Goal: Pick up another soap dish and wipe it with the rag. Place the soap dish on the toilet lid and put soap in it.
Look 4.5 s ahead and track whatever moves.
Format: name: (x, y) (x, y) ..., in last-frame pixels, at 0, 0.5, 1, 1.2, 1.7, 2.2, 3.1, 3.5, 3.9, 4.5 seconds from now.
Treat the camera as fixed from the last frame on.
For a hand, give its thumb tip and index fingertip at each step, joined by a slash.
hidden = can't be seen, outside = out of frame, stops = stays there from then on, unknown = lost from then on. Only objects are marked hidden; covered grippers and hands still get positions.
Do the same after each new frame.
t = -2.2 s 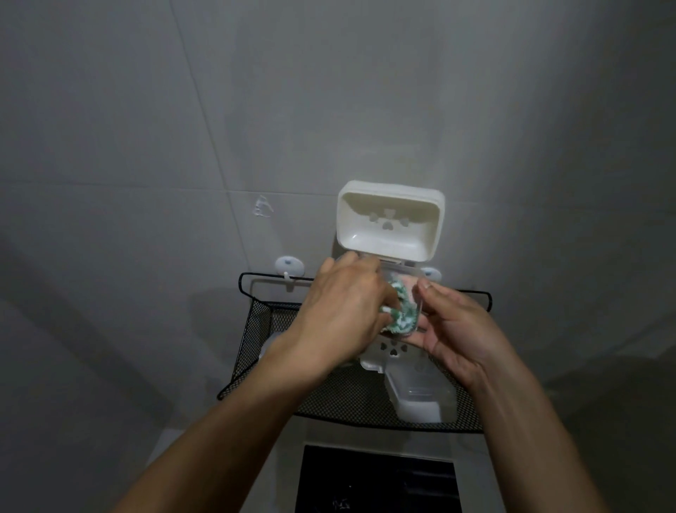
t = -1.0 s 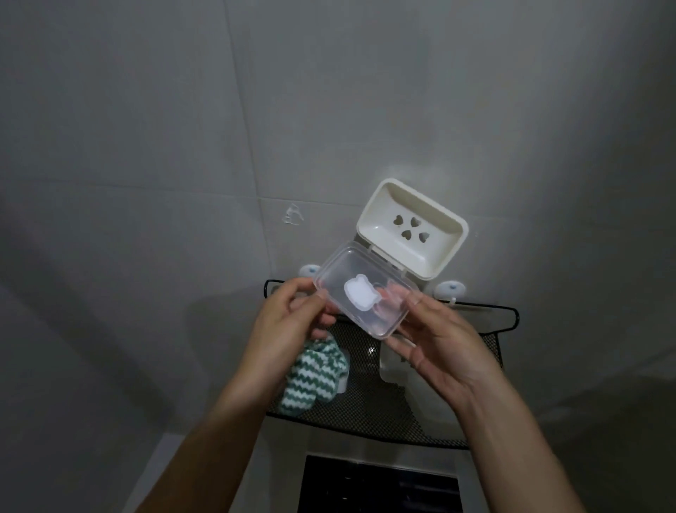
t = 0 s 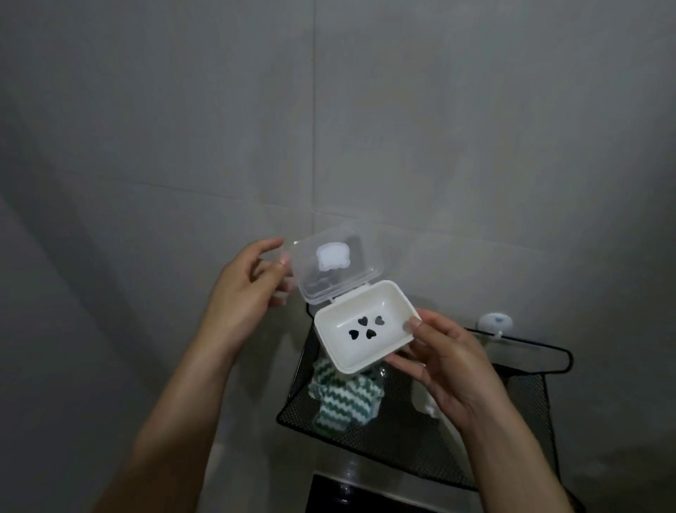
cream soap dish with clear lid: (354, 301) (301, 300) (207, 463) outside hidden hidden hidden hidden hidden hidden
left hand: (284, 257)/(286, 240) (265, 344)/(240, 294) outside outside unknown
right hand: (405, 326)/(401, 317) (348, 316)/(346, 265) (268, 425)/(237, 385) outside/(146, 498) unknown

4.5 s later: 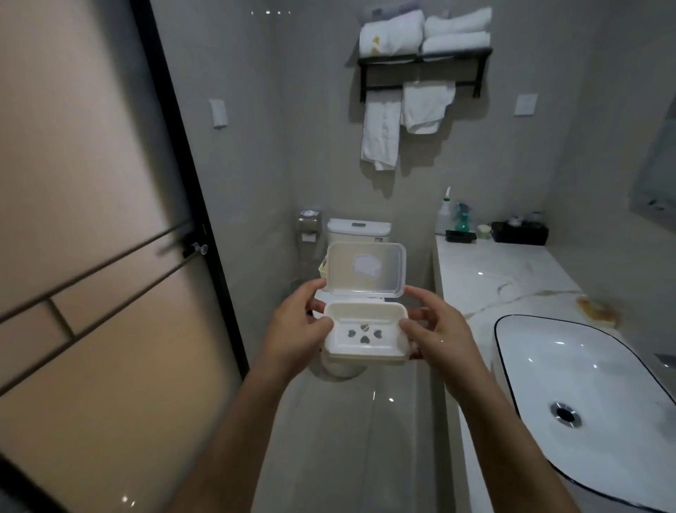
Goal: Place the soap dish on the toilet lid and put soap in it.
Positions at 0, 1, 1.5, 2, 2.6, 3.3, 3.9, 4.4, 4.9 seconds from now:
cream soap dish with clear lid: (365, 307) (347, 247) (338, 239) (350, 233) (350, 276) (351, 301) (351, 289) stops
left hand: (325, 323)/(333, 283) (324, 257)/(330, 237) (318, 247)/(324, 230) (334, 240)/(339, 226) (338, 280)/(340, 270) (339, 300)/(342, 297) (337, 289)/(338, 287) (342, 263)/(344, 261) (342, 279)/(344, 276)
right hand: (403, 321)/(406, 286) (365, 254)/(370, 238) (352, 247)/(357, 234) (364, 240)/(364, 229) (362, 284)/(362, 274) (361, 306)/(364, 300) (366, 292)/(370, 287) (357, 263)/(357, 259) (353, 277)/(352, 276)

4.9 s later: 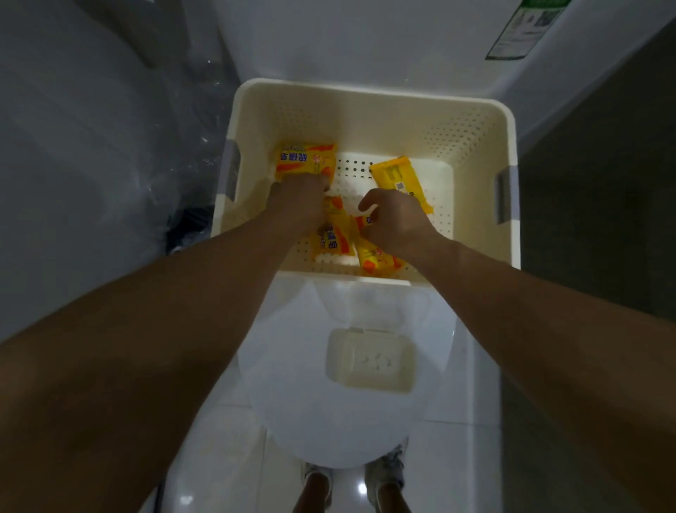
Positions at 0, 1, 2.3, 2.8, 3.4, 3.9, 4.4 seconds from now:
cream soap dish with clear lid: (375, 347) (375, 347) (375, 347) (375, 347) (375, 347) (387, 377) (384, 374)
yellow wrapped soap bar: (333, 227) (357, 202) (392, 380) (383, 378) (385, 380) (385, 382) (384, 372)
left hand: (322, 210)/(328, 186) (345, 195)/(333, 188) (358, 368)/(354, 357) (346, 361)/(345, 352) (342, 356)/(350, 347) (337, 341)/(347, 319) (350, 376)/(339, 353)
right hand: (371, 223)/(361, 204) (372, 211)/(390, 209) (406, 383)/(405, 367) (405, 381)/(402, 361) (415, 375)/(404, 357) (455, 342)/(443, 332) (407, 382)/(412, 374)

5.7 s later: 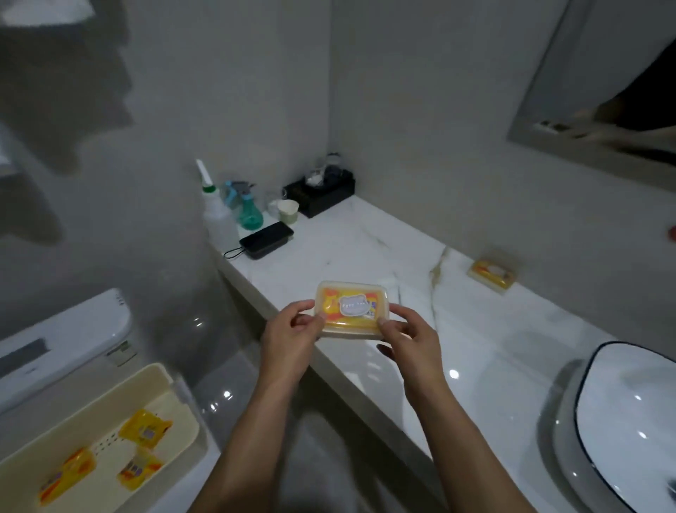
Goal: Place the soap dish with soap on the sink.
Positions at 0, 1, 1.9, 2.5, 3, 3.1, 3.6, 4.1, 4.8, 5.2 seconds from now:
cream soap dish with clear lid: (352, 308) (536, 304) (534, 300) (537, 295) (532, 295) (532, 295) (532, 295) (532, 295) hidden hidden
yellow wrapped soap bar: (352, 307) (538, 302) (535, 299) (537, 294) (532, 294) (532, 294) (532, 294) (532, 294) hidden hidden
left hand: (322, 317)/(317, 305) (515, 299)/(510, 294) (516, 302)/(517, 298) (512, 292)/(515, 292) (516, 284)/(520, 278) (529, 283)/(532, 273) (653, 299)/(654, 271) outside unknown
right hand: (381, 318)/(386, 306) (556, 322)/(557, 317) (549, 321)/(551, 320) (550, 314)/(563, 318) (575, 301)/(593, 297) (582, 304)/(602, 299) outside outside unknown

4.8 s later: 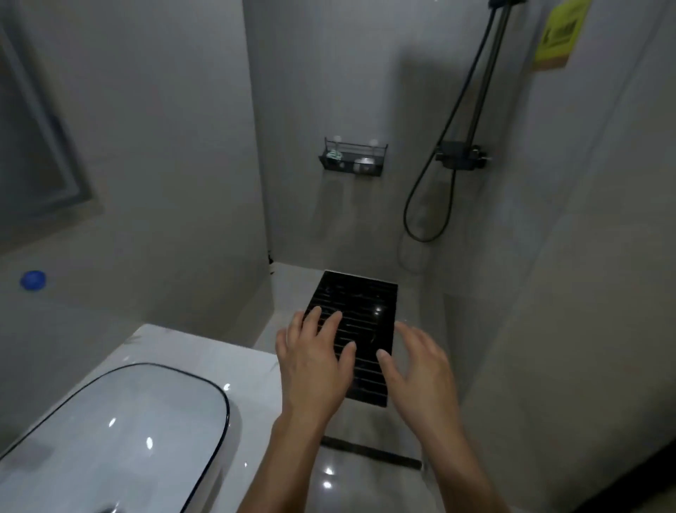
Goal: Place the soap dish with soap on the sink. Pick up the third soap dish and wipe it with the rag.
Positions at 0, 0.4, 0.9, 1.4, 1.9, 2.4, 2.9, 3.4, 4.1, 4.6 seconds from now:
green and white striped rag: (334, 155) (334, 155) (334, 155) (334, 155) (334, 155) (334, 155) (334, 155) (334, 155) (338, 161) (357, 161)
left hand: (350, 338)/(337, 306) (360, 263)/(352, 240) (373, 217)/(365, 202) (387, 198)/(378, 183) (371, 179)/(366, 168) (348, 159)/(344, 150) (348, 147)/(343, 140) (344, 150)/(341, 144) (335, 160)/(339, 159) (357, 159)/(357, 162)
right hand: (381, 348)/(398, 318) (395, 277)/(411, 261) (392, 227)/(404, 216) (402, 202)/(410, 193) (384, 181)/(392, 176) (358, 161)/(365, 157) (358, 147)/(363, 144) (362, 149)/(366, 146) (363, 154)/(367, 154) (368, 164)/(371, 166)

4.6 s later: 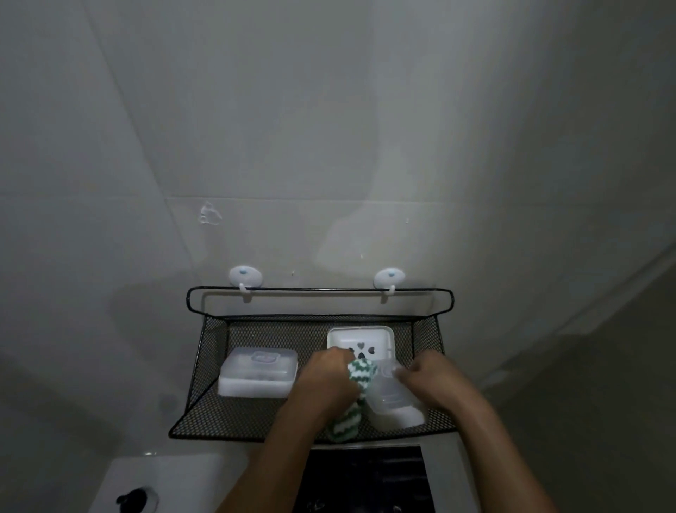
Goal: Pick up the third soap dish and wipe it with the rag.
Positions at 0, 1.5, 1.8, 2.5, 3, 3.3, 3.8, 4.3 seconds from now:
green and white striped rag: (355, 389) (316, 275) (348, 251) (359, 229) (348, 241) (312, 245) (330, 285) (313, 292)
white soap dish with clear lid: (393, 396) (377, 290) (372, 287) (364, 285) (353, 300) (372, 281) (387, 230) (373, 240)
left hand: (353, 374)/(350, 378) (315, 263)/(321, 231) (342, 249)/(347, 223) (339, 232)/(357, 205) (346, 224)/(370, 220) (311, 238)/(339, 222) (329, 259)/(334, 241) (333, 271)/(321, 243)
right hand: (392, 369)/(410, 389) (402, 308)/(379, 281) (394, 296)/(373, 278) (386, 286)/(368, 266) (379, 308)/(361, 278) (402, 293)/(378, 266) (408, 252)/(403, 234) (388, 267)/(393, 239)

